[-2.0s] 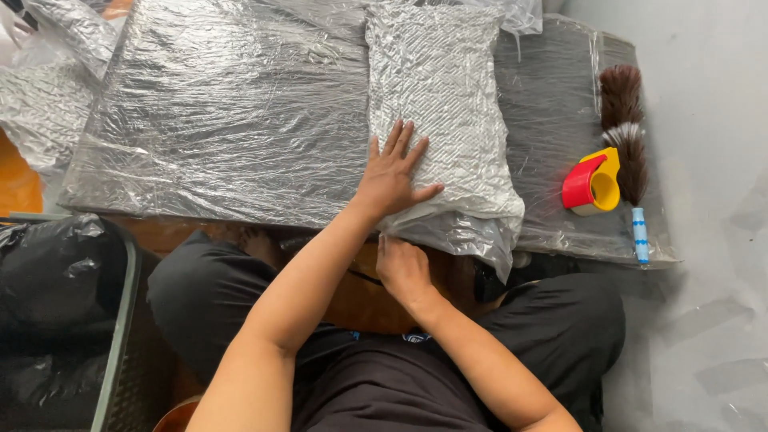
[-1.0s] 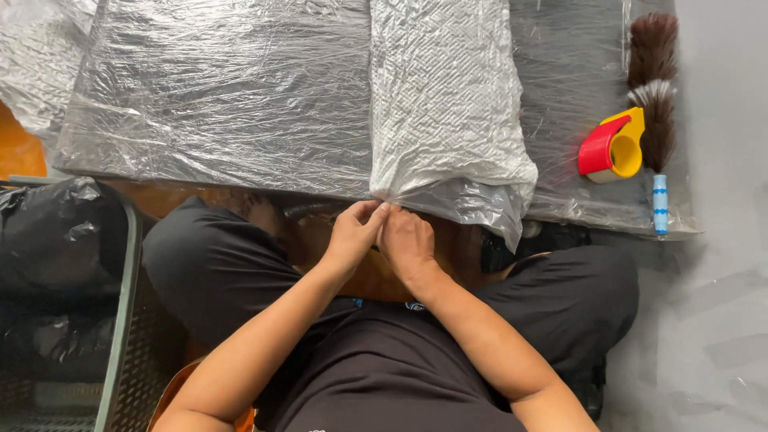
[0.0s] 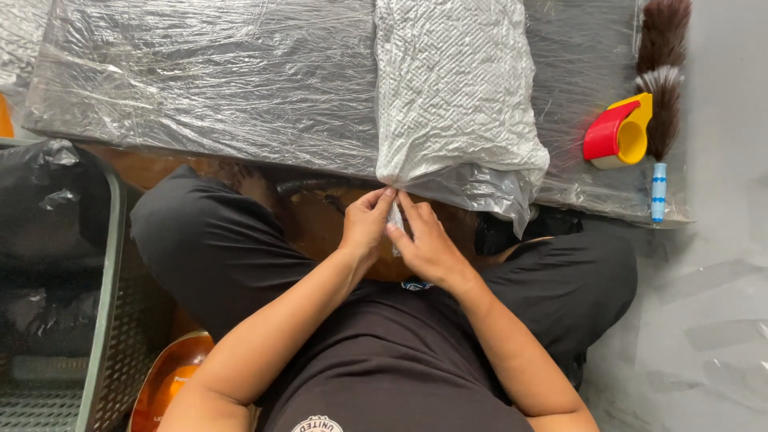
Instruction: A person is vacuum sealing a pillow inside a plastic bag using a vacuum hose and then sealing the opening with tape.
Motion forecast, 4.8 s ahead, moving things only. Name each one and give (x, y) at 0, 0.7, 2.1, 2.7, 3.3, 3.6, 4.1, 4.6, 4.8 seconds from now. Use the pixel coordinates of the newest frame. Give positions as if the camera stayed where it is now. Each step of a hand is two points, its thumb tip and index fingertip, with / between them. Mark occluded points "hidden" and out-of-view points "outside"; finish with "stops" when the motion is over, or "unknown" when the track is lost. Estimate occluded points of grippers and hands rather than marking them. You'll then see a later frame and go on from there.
red and yellow tape dispenser: (618, 132) (618, 132) (618, 132) (618, 132) (618, 132) (614, 126) (649, 110) (495, 227) (474, 231)
white pillow in clear plastic bag: (457, 86) (459, 95) (464, 83) (458, 80) (453, 86) (456, 99) (447, 103) (433, 105) (431, 105)
left hand: (394, 190)/(394, 188) (393, 186)/(396, 203) (393, 199)/(393, 207) (393, 207)/(389, 207) (386, 203)/(395, 212) (389, 204)/(398, 214) (385, 208)/(398, 215) stops
right hand: (396, 227)/(400, 194) (394, 193)/(393, 197) (387, 197)/(385, 195) (385, 196)/(386, 191) (503, 173)/(505, 164) (592, 129)/(619, 141) (654, 127)/(653, 129) (548, 227)/(525, 236) (521, 231)/(503, 240)

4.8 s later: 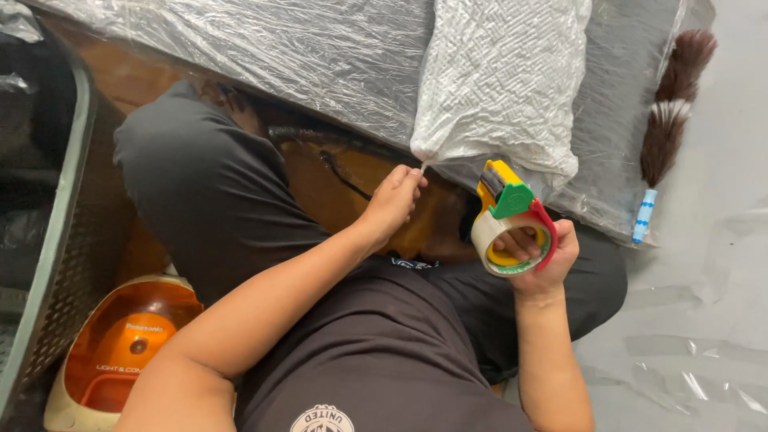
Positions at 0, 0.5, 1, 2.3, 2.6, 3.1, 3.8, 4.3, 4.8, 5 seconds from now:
red and yellow tape dispenser: (514, 221) (471, 214) (465, 208) (464, 208) (467, 206) (470, 212) (498, 228) (506, 251) (458, 229) (444, 221)
white pillow in clear plastic bag: (504, 77) (506, 87) (507, 85) (506, 85) (507, 86) (508, 87) (501, 89) (500, 98) stops
right hand: (560, 231)/(540, 237) (510, 235)/(496, 219) (495, 222)/(495, 224) (495, 215)/(490, 217) (501, 215)/(493, 210) (502, 230)/(497, 225) (529, 246)/(523, 243) (533, 265)/(535, 269) (469, 237)/(480, 244) (446, 225)/(460, 234)

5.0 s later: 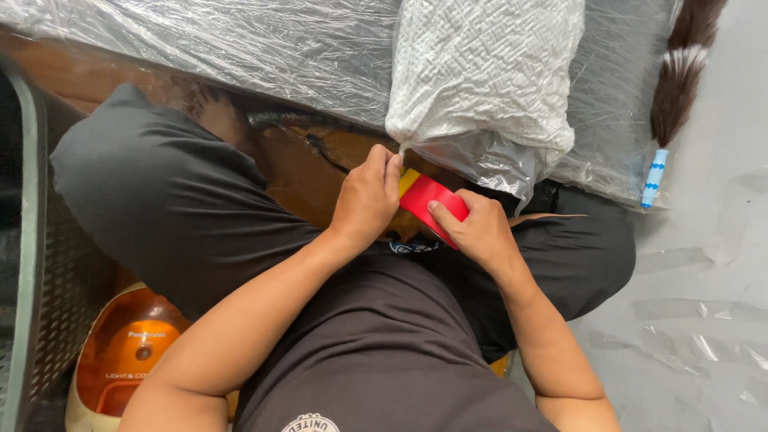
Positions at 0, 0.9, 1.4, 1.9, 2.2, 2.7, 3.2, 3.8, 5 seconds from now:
red and yellow tape dispenser: (432, 204) (420, 222) (635, 120) (625, 92) stops
white pillow in clear plastic bag: (485, 67) (500, 70) (501, 65) (499, 65) (500, 65) (495, 64) (494, 59) (480, 57) (493, 52)
strip of clear tape: hidden hidden (408, 170) (403, 167) (405, 168) (401, 171) (401, 156) (361, 142) (385, 142)
left hand: (397, 159)/(392, 170) (401, 163)/(395, 174) (401, 164)/(392, 173) (397, 161)/(392, 171) (399, 158)/(395, 170) (396, 156)/(393, 170) (392, 156)/(383, 162) (379, 158)/(372, 167) (383, 161)/(388, 166)
right hand: (434, 209)/(450, 217) (427, 225)/(443, 233) (645, 145)/(648, 145) (614, 114)/(658, 90) (505, 186)/(492, 180) (395, 182)/(395, 159) (397, 153)/(395, 158) (360, 134)/(362, 122) (389, 132)/(387, 126)

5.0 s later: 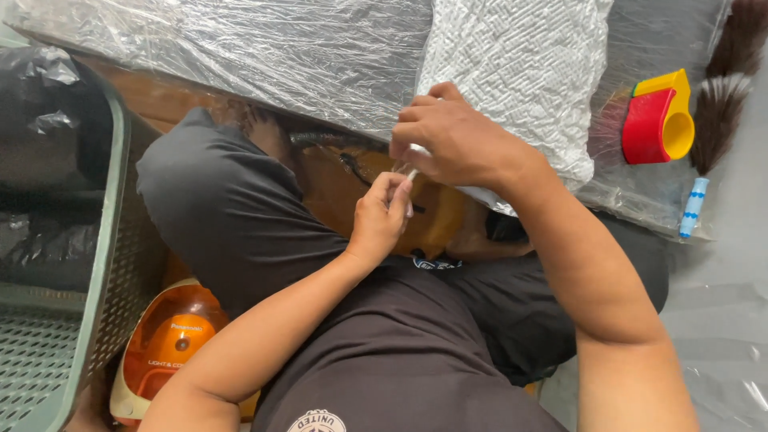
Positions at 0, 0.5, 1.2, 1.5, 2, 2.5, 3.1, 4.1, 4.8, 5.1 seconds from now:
white pillow in clear plastic bag: (514, 84) (505, 91) (503, 92) (502, 90) (497, 87) (498, 87) (497, 83) (509, 95) stops
strip of clear tape: (404, 168) (432, 191) (420, 191) (415, 183) (389, 173) (390, 168) (405, 181) (438, 195) (441, 204) (437, 198)
left hand: (404, 184)/(409, 190) (405, 187)/(413, 184) (400, 186)/(407, 186) (400, 188)/(406, 186) (394, 187)/(395, 189) (395, 191)/(400, 185) (400, 196)/(402, 192) (429, 191)/(424, 190) (435, 186)/(430, 194) (434, 187)/(429, 196)
right hand: (408, 159)/(407, 154) (454, 199)/(444, 206) (435, 208)/(430, 198) (413, 187)/(410, 185) (379, 163)/(371, 158) (385, 187)/(379, 198) (407, 180)/(423, 185) (455, 200)/(443, 201) (447, 207)/(455, 204) (442, 203)/(446, 193)

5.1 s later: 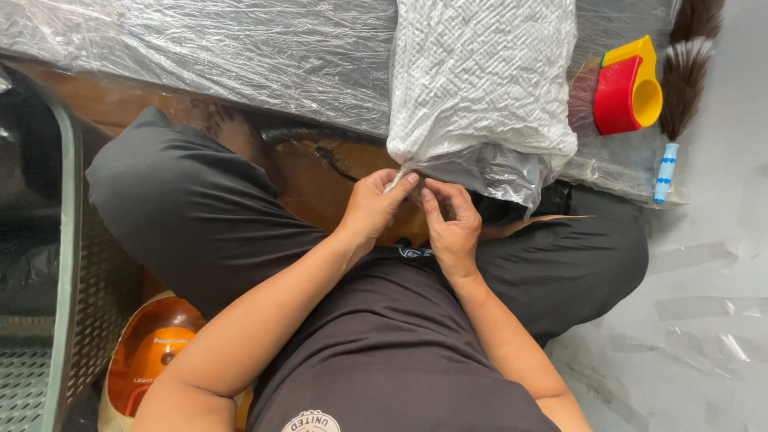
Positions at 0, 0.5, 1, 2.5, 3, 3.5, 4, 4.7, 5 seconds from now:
left hand: (414, 175)/(410, 185) (416, 177)/(412, 184) (420, 195)/(412, 183) (417, 185)/(409, 186) stops
right hand: (423, 191)/(426, 181) (420, 190)/(424, 185) (426, 188)/(428, 185) (430, 195)/(429, 191) (451, 188)/(449, 183) (419, 189)/(422, 178) (421, 195)/(416, 188) (419, 190)/(418, 181) (420, 191)/(421, 182)

